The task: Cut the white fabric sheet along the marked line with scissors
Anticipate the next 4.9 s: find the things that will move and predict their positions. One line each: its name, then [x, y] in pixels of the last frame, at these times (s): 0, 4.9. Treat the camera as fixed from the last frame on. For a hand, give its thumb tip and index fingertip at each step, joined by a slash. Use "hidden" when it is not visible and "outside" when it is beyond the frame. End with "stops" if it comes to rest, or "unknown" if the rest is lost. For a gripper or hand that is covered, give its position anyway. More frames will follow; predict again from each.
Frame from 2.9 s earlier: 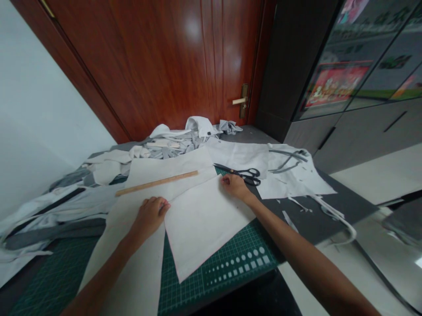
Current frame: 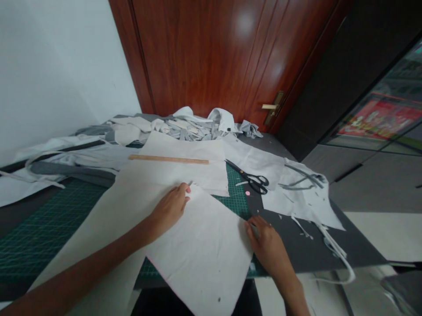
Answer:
small white fabric piece: [201, 250] [185, 237]
wooden ruler: [169, 160] [218, 238]
left hand: [186, 199]/[190, 196] [217, 206]/[216, 186]

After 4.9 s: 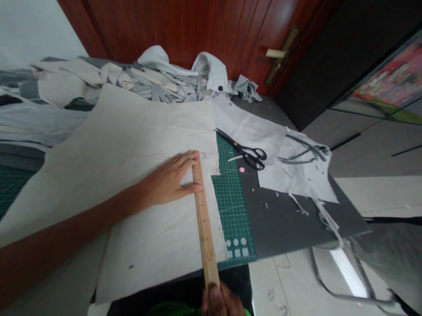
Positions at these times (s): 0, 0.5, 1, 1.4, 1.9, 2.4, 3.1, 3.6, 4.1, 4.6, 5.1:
pink tailor's chalk: [242, 169] [242, 169] [240, 170] [230, 164] [199, 153] [197, 154] hidden hidden hidden hidden hidden

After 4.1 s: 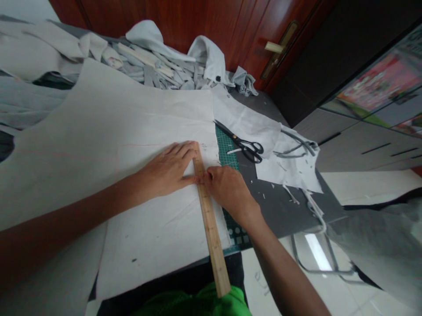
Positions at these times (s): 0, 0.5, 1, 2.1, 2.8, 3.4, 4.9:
left hand: [205, 177]/[198, 152] [204, 176]/[198, 149] [205, 178]/[199, 150] [200, 175]/[197, 155] [200, 178]/[197, 156] [198, 177]/[197, 154] [199, 171]/[198, 155]
right hand: [207, 172]/[209, 181] [207, 177]/[210, 187] [216, 206]/[216, 218] [207, 169]/[208, 177] [219, 205]/[219, 216] [201, 159]/[206, 166] unknown

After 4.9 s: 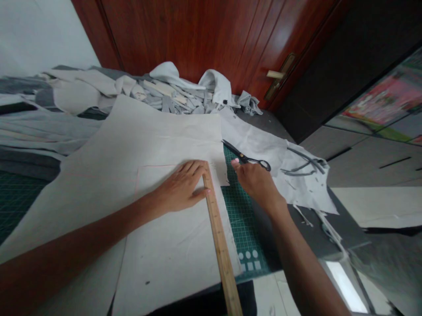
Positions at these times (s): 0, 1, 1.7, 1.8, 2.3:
wooden ruler: [218, 233] [266, 159] [265, 166] [264, 165] [273, 162]
left hand: [210, 189]/[209, 173] [203, 179]/[206, 161] stops

